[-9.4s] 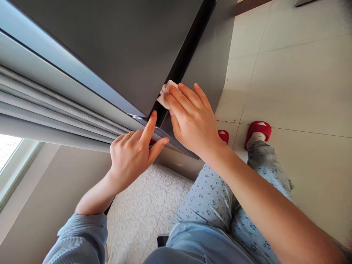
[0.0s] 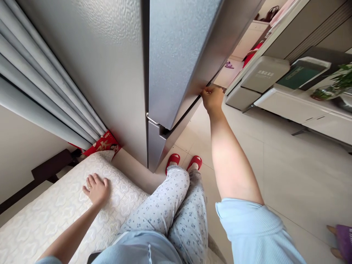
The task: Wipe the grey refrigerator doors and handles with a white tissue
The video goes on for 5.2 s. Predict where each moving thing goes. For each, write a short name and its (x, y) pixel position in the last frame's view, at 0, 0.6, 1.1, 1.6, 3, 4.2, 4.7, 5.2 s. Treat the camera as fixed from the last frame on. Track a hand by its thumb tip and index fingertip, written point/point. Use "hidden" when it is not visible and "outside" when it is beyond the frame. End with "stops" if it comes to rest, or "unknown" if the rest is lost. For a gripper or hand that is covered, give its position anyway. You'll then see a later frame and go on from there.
white tissue: hidden (166, 133) (158, 172) (157, 182) (149, 127) (152, 145) (150, 135) (151, 141)
left hand: (103, 178)/(94, 175) (103, 179)/(94, 174) (102, 179)/(93, 174) (161, 187)/(167, 185) (168, 139)/(151, 119) (165, 159)/(156, 143) (166, 149)/(154, 131) (167, 153)/(156, 137)
right hand: (203, 85)/(198, 91) (169, 134)/(162, 132) (173, 157)/(158, 160) (157, 180)/(155, 180) (187, 192)/(187, 186) stops

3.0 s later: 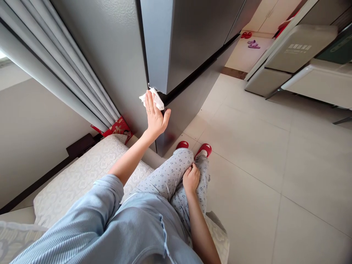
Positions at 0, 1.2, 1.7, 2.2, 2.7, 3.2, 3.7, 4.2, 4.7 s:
white tissue: (152, 99) (157, 121) (154, 109) (155, 116) (156, 116) (152, 101) (153, 113) (155, 121) (150, 100)
left hand: (168, 110)/(153, 92) (168, 132)/(161, 121) (167, 121)/(158, 106) (169, 127)/(160, 114) (167, 129)/(163, 118) (167, 115)/(158, 99) (167, 124)/(159, 112) (168, 132)/(160, 123) (168, 118)/(155, 99)

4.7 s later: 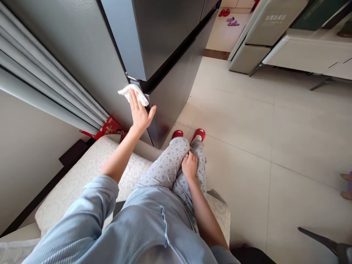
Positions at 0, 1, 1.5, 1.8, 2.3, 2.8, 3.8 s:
white tissue: (134, 93) (149, 124) (145, 100) (150, 107) (155, 134) (146, 102) (164, 146)
left hand: (156, 108)/(139, 92) (156, 129)/(147, 122) (153, 101)/(148, 104) (154, 106)/(150, 110) (157, 135)/(154, 138) (152, 100)/(143, 108) (161, 139)/(153, 142)
right hand: (187, 156)/(187, 152) (186, 155)/(186, 152) (186, 155)/(186, 152) (186, 155)/(186, 152) (187, 155)/(186, 152) (187, 155)/(186, 152) (187, 146)/(174, 143)

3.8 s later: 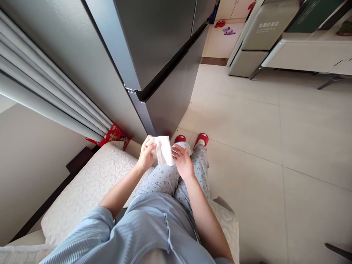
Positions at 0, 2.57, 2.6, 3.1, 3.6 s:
white tissue: (162, 150) (165, 92) stops
left hand: (157, 142)/(151, 146) (178, 140)/(177, 142) stops
right hand: (185, 149)/(173, 146) (152, 105)/(163, 91) (149, 109)/(161, 95) (144, 110)/(162, 95) (146, 108)/(163, 92)

